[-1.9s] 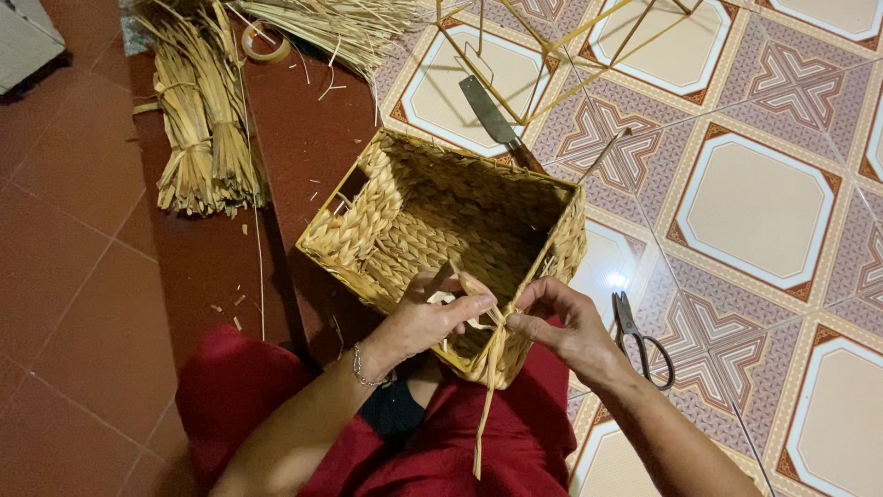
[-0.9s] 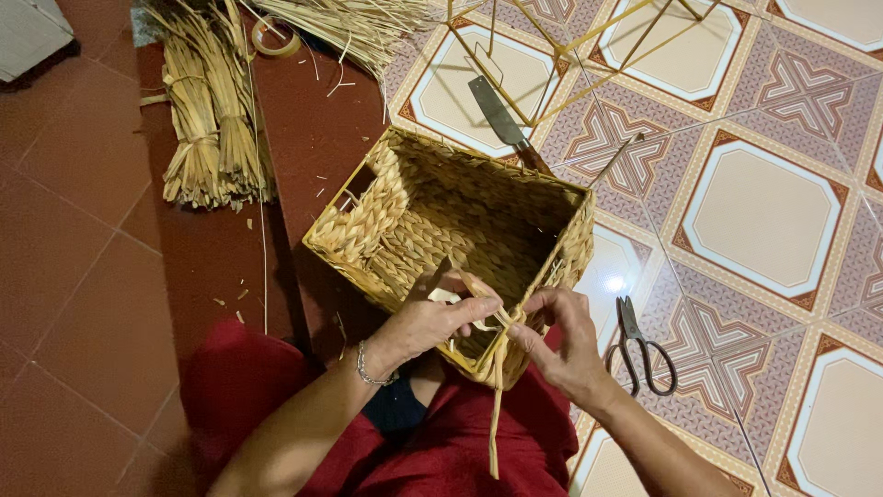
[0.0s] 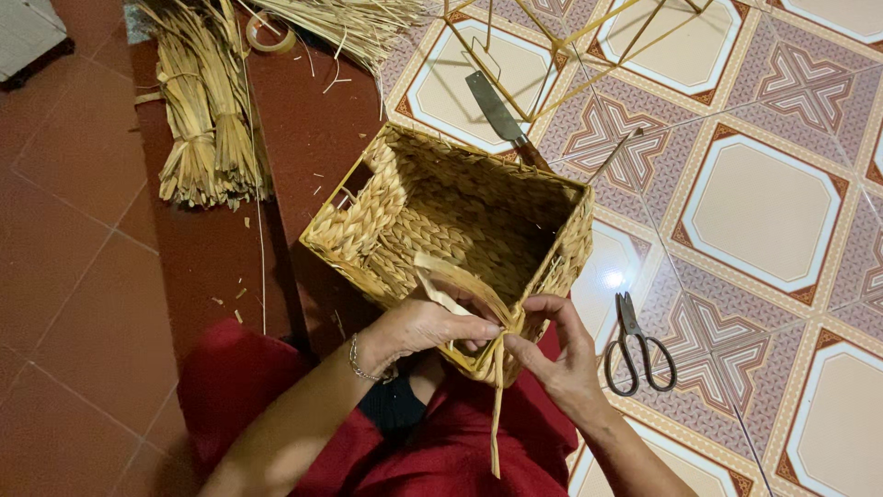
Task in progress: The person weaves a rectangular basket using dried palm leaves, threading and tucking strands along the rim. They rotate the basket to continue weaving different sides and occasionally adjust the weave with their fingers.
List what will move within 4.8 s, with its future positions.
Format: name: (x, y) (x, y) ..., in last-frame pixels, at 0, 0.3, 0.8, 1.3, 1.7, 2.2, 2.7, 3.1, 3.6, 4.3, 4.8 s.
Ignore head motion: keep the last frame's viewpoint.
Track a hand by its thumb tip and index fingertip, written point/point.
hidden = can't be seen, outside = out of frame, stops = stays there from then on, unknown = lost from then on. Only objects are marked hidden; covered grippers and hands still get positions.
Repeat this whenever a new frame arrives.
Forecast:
long dried palm leaf strand: (444, 272) (452, 258) (456, 254) (465, 259) (466, 294) (563, 358) (532, 340) (533, 351) (516, 433) (375, 256) (402, 253)
left hand: (489, 331)/(494, 325) (493, 329)/(495, 325) (493, 329)/(490, 324) (502, 326)/(504, 306) (494, 318)/(497, 300) (496, 324)/(501, 311) (513, 352)/(503, 306) (499, 343)/(497, 325) (519, 377)/(520, 350) (388, 246)/(327, 194) (390, 253)/(383, 218)
right hand: (509, 342)/(527, 305) (510, 341)/(531, 307) (509, 340)/(517, 324) (504, 345)/(512, 326) (539, 344)/(541, 350) (658, 409)/(660, 407) (537, 353)/(541, 341) (544, 367)/(551, 385) (532, 479)/(536, 467) (497, 465)/(495, 453) (507, 363)/(510, 364)

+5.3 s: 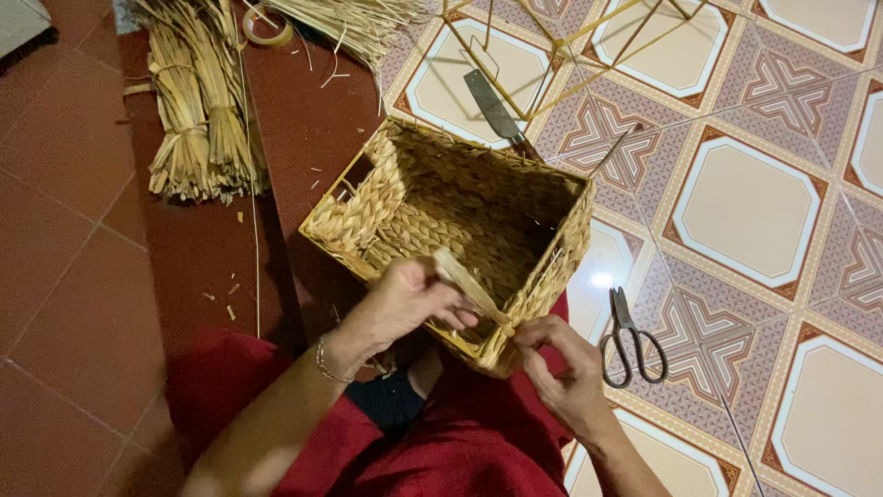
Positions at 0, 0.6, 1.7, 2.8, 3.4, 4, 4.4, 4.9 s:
long dried palm leaf strand: (455, 275) (466, 286) (460, 319) (471, 311) (467, 307) (489, 307) (479, 304) (458, 315)
left hand: (458, 289)/(468, 291) (477, 326)/(481, 306) (491, 337)/(491, 324) (489, 339)/(495, 316) (489, 336)/(489, 325) (491, 333)/(491, 320) (497, 331)/(493, 319) (495, 325)/(495, 310)
right hand: (522, 346)/(517, 343) (505, 342)/(520, 348) (507, 338)/(515, 339) (500, 345)/(517, 333) (508, 338)/(517, 332) (509, 336)/(517, 335) (508, 334)/(516, 324) (509, 341)/(514, 333)

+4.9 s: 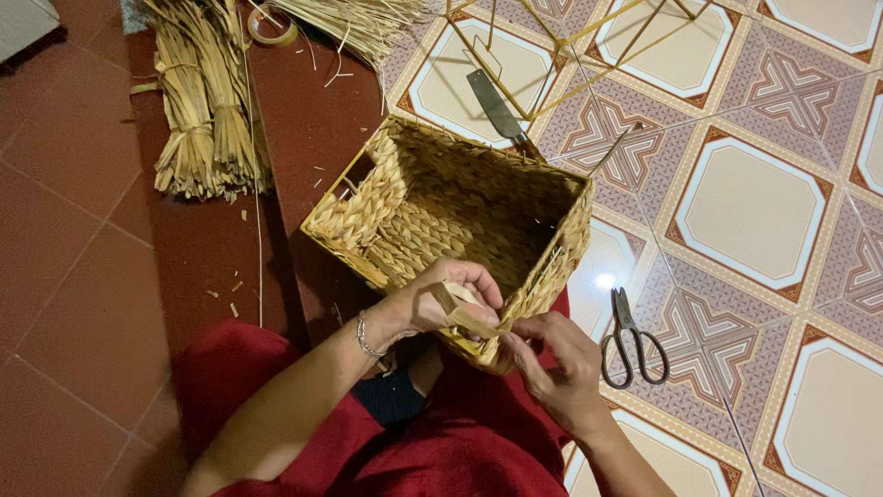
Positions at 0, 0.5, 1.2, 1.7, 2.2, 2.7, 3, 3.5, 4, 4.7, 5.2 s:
long dried palm leaf strand: (459, 312) (540, 348) (520, 341) (518, 360) (405, 365) (512, 416) (515, 430) (553, 367) (527, 416) (433, 286) (419, 270)
left hand: (496, 323)/(496, 307) (489, 322)/(489, 311) (498, 358)/(494, 309) (499, 365)/(495, 317) (450, 312)/(456, 306) (491, 393)/(488, 383) (501, 361)/(502, 340) (491, 384)/(496, 362) (513, 413)/(506, 341) (417, 273)/(421, 254) (403, 242)/(397, 206)
right hand: (511, 338)/(515, 330) (602, 385)/(605, 387) (533, 355)/(531, 353) (525, 383)/(528, 395) (515, 360)/(514, 351) (522, 377)/(514, 364) (514, 376)/(515, 362) (554, 361)/(554, 377) (520, 393)/(528, 406) (510, 352)/(514, 354) (497, 343)/(509, 342)

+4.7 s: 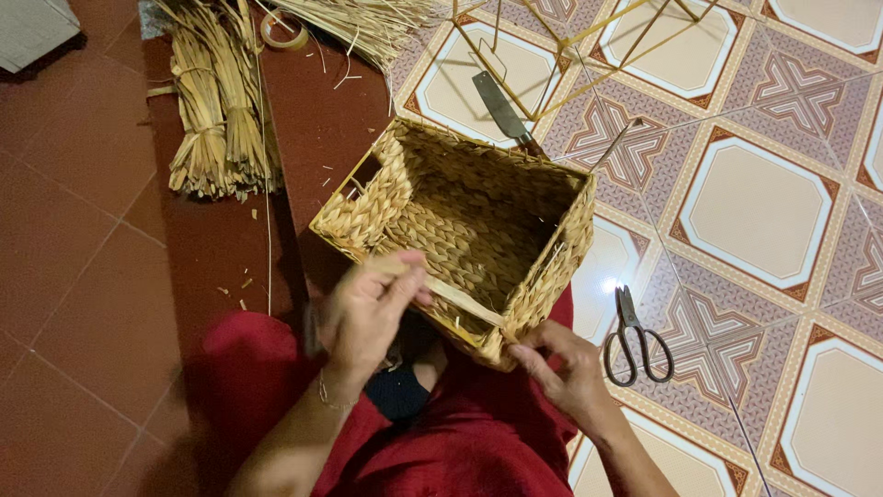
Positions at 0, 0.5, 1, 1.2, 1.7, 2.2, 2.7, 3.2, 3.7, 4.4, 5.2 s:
long dried palm leaf strand: (435, 286) (421, 270) (414, 259) (430, 262) (465, 311) (468, 314) (476, 299) (474, 304) (485, 301) (475, 297) (545, 371)
left hand: (419, 272)/(423, 254) (405, 243)/(399, 207) (378, 228)/(382, 219) (401, 241)/(417, 232) (468, 317)/(469, 308) (487, 331)/(486, 312) (488, 328)/(495, 306) (487, 330)/(492, 310) (493, 332)/(496, 308) (491, 325)/(501, 299) (479, 329)/(489, 315)
right hand: (512, 351)/(516, 353) (499, 342)/(511, 341) (499, 338)/(511, 342) (502, 335)/(513, 342) (506, 341)/(514, 342) (509, 341)/(516, 341) (504, 339)/(516, 342) (503, 339)/(514, 340) (506, 341)/(515, 338) (499, 344)/(508, 336) (604, 414)/(609, 411)

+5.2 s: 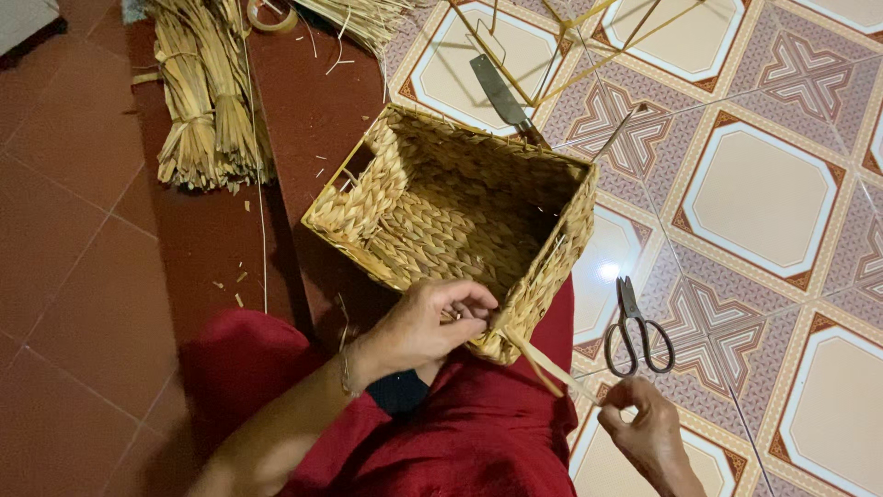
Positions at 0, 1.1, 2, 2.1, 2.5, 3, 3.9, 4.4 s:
long dried palm leaf strand: (545, 363) (518, 348) (426, 359) (412, 326) (421, 319) (390, 263) (437, 277) (487, 319)
left hand: (479, 324)/(489, 310) (495, 349)/(509, 323) (466, 337)/(473, 335) (446, 324)/(456, 318) (418, 319)/(425, 273) (384, 259)/(392, 233) (421, 254)/(437, 251) (491, 326)/(494, 305)
right hand: (605, 407)/(609, 404) (529, 365)/(542, 381) (504, 330)/(488, 302) (499, 326)/(490, 313) (502, 322)/(500, 320) (508, 334)/(513, 286) (491, 344)/(506, 329) (490, 347)/(511, 329)

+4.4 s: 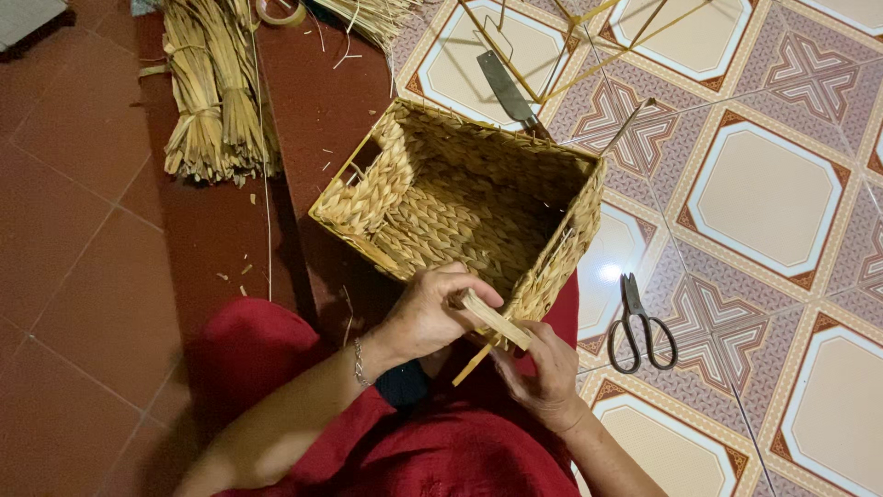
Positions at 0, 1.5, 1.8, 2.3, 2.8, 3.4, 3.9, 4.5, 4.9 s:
long dried palm leaf strand: (490, 316) (500, 300) (495, 305) (495, 305) (486, 302) (491, 306) (488, 312) (495, 316) (484, 314)
right hand: (492, 344)/(514, 327) (509, 337)/(515, 317) stops

